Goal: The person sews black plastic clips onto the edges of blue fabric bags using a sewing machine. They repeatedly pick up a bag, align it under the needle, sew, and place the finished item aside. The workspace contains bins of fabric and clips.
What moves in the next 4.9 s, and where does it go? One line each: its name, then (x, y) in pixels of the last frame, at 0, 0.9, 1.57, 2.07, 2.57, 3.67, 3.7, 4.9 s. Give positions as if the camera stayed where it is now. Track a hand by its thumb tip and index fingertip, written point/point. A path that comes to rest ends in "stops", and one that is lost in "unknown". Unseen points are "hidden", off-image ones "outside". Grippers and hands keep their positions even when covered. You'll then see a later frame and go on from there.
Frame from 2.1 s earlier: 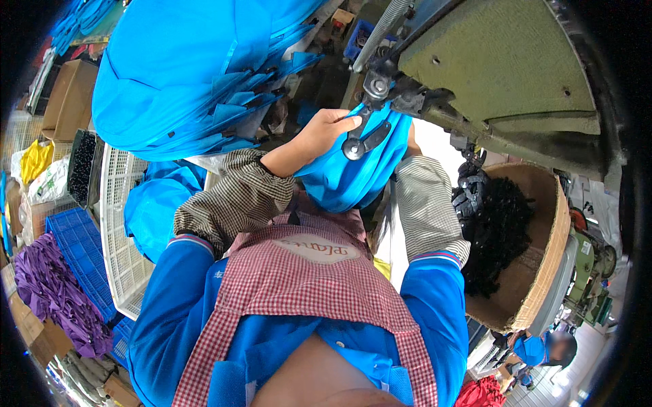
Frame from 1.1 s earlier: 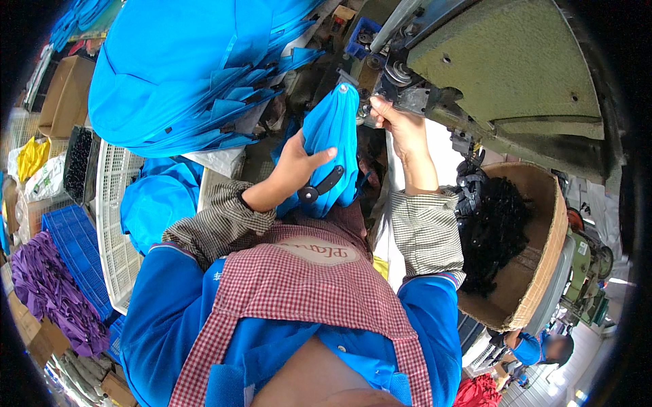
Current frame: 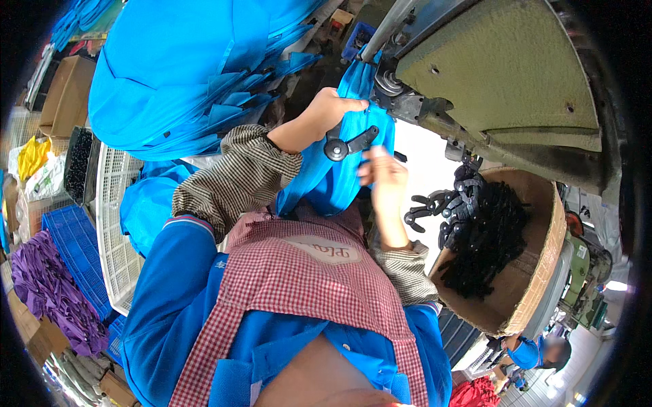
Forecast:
blue fabric bag: (346, 158) (349, 161) (325, 152) (298, 224) (337, 214) (352, 155) (350, 154) (344, 150)
black V-shaped plastic clip: (344, 146) (348, 138) (320, 195) hidden hidden hidden hidden hidden
left hand: (362, 106)/(362, 107) (353, 139)/(353, 136) (322, 196)/(322, 172) (205, 246)/(216, 231) (334, 216)/(328, 196) (363, 123)/(366, 118) (362, 123)/(365, 118) (344, 120)/(340, 116)
right hand: (383, 144)/(374, 152) (387, 108)/(389, 106) (375, 105)/(372, 106) (375, 176)/(355, 177) (353, 204)/(345, 196) (378, 111)/(380, 103) (376, 113)/(381, 103) (437, 186)/(442, 182)

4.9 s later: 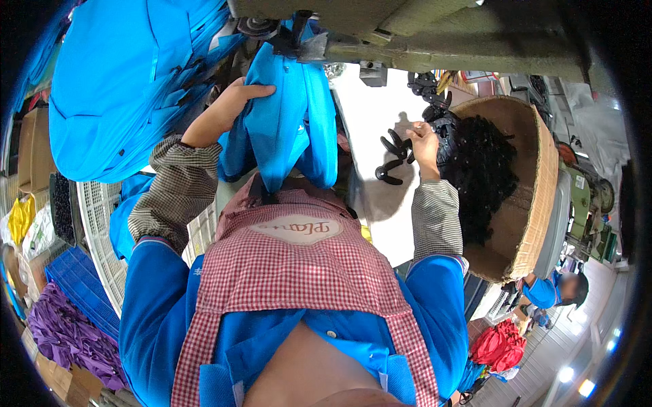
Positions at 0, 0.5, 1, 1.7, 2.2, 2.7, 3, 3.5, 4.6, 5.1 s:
blue fabric bag: (285, 117) (302, 111) (303, 113) (302, 117) (299, 106) (288, 110) (289, 111) (298, 109) (301, 109) (252, 112)
black V-shaped plastic clip: (398, 148) (391, 146) (351, 101) (304, 101) (298, 99) (263, 138) (261, 133) (271, 112) (278, 104) (201, 146)
left hand: (274, 87)/(275, 84) (281, 89)/(278, 83) (282, 91)/(285, 86) (279, 90)/(281, 86) (265, 95)/(280, 84) (254, 103)/(271, 92) (253, 93)/(270, 84) (287, 70)/(292, 65) (276, 83)/(280, 72) (194, 121)/(201, 108)
right hand: (406, 132)/(411, 127) (395, 139)/(401, 133) (359, 98)/(368, 83) (339, 74)/(345, 70) (321, 74)/(321, 67) (296, 61)/(297, 64) (297, 111)/(288, 111) (302, 92)/(293, 93) (329, 73)/(335, 83) (334, 67)/(340, 61)

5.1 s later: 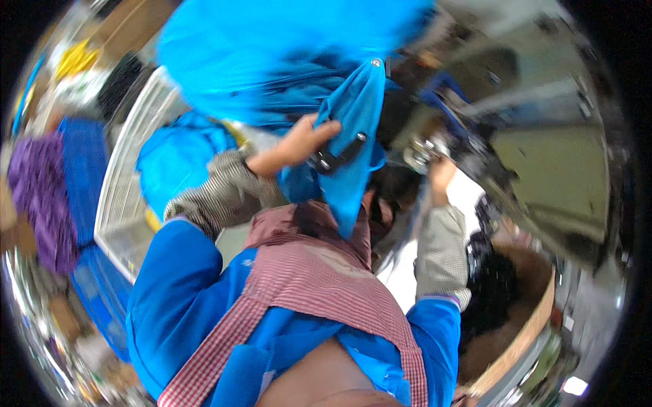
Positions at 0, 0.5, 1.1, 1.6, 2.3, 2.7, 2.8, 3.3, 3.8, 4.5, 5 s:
blue fabric bag: (344, 142) (202, 191) (187, 157) stops
blue fabric bag: (280, 41) (280, 41) (281, 30) (86, 126) (366, 217) (404, 205) (407, 204) (399, 201) (393, 193) (405, 184) (398, 189)
black V-shaped plastic clip: (334, 156) (187, 224) hidden hidden hidden hidden hidden hidden hidden hidden hidden
black V-shaped plastic clip: (422, 263) (422, 263) (422, 263) (422, 263) (422, 263) hidden hidden hidden hidden (444, 240) (428, 180)
left hand: (337, 130)/(343, 122) (184, 201)/(169, 186) (270, 86)/(273, 66) (29, 177)/(19, 173) (361, 205)/(349, 216) (408, 202)/(404, 199) (412, 200)/(408, 198) (410, 190)/(403, 190) (417, 160)/(411, 163) (408, 162)/(408, 162) (412, 166)/(414, 171)
right hand: (432, 155)/(439, 153) (435, 149)/(434, 151) (441, 156)/(440, 157) (437, 141)/(432, 139) (392, 209)/(400, 195) (430, 182)/(433, 174) (425, 182)/(431, 173) (424, 177)/(429, 166) (429, 147)/(433, 139) (441, 239)/(441, 234) (429, 194)/(434, 177)

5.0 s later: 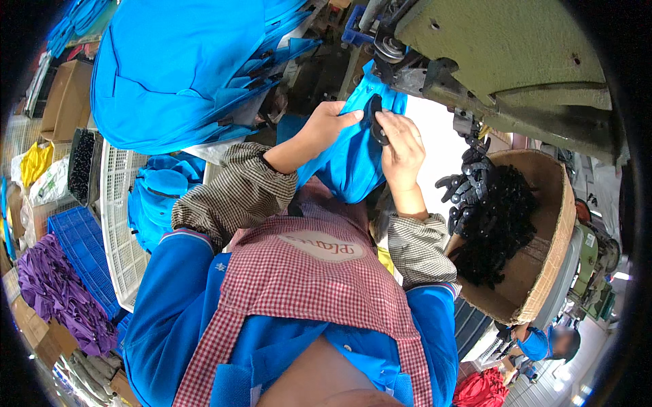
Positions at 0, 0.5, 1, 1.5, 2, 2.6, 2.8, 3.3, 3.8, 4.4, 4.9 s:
blue fabric bag: (354, 142) (352, 143) (364, 162) (323, 145) (345, 130) (358, 127) (353, 133) (352, 115) (355, 126) (294, 155) (277, 166)
black V-shaped plastic clip: (375, 120) (359, 125) (336, 195) (316, 184) (313, 155) (342, 122) (343, 125) (353, 122) (349, 119) (279, 173) (198, 163)
left hand: (360, 113)/(367, 117) (360, 108)/(367, 114) (355, 181)/(362, 171) (328, 160)/(330, 152) (346, 122)/(342, 108) (370, 87)/(368, 85) (369, 85)/(371, 84) (359, 120)/(363, 116) (356, 121)/(357, 110) (286, 171)/(296, 160) (184, 165)/(209, 146)
right hand: (389, 134)/(385, 115) (406, 117)/(410, 107) (379, 96)/(380, 94) (378, 87)/(377, 87) (371, 134)/(360, 128) (395, 97)/(387, 91) (399, 102)/(399, 103) (367, 103)/(373, 127) (383, 97)/(384, 89) (343, 79)/(343, 79) (363, 170)/(352, 178)

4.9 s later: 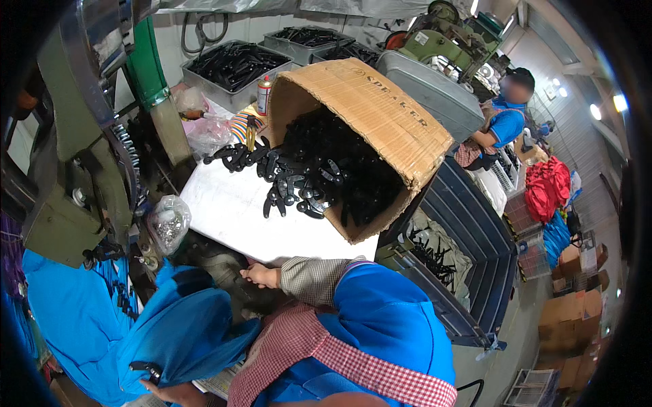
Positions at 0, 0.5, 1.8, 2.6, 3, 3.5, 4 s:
blue fabric bag: (183, 331) (199, 334) (219, 290) (211, 284) (211, 278) (193, 279) (179, 286)
left hand: (141, 376)/(145, 357) (202, 367)/(197, 361) (233, 352)/(215, 343) (200, 294)/(194, 282) (199, 283)/(192, 271) (182, 268)/(184, 262) (169, 265)/(168, 260)
right hand: (238, 268)/(243, 278) (236, 264)/(227, 275) (213, 334)/(206, 327) (234, 285)/(238, 285) (207, 253)/(205, 250) (172, 254)/(176, 255) (151, 253)/(150, 240)

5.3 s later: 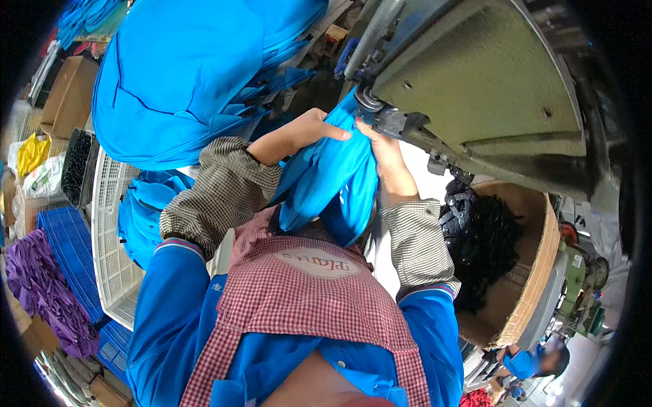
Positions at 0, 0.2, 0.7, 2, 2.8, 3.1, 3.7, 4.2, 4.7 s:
blue fabric bag: (334, 173) (335, 169) (332, 171) (333, 158) (332, 167) (321, 152) (326, 157) (329, 151) (333, 150)
black V-shaped plastic clip: hidden hidden hidden (376, 159) (364, 160) (322, 185) (318, 190) (322, 181) (329, 164)
left hand: (345, 141)/(345, 136) (341, 142)/(338, 136) (327, 131)/(326, 126) (336, 137)/(328, 128) (336, 136)/(338, 134) (308, 148)/(323, 133) (329, 140)/(337, 131) (343, 141)/(346, 128) (349, 128)/(354, 124)
right hand: (360, 125)/(361, 117) (382, 168)/(385, 154) (431, 190)/(448, 193) (368, 163)/(377, 162) (377, 129)/(378, 133) (366, 126)/(364, 127) (343, 167)/(335, 163) (346, 152)/(342, 155) (368, 140)/(363, 137)

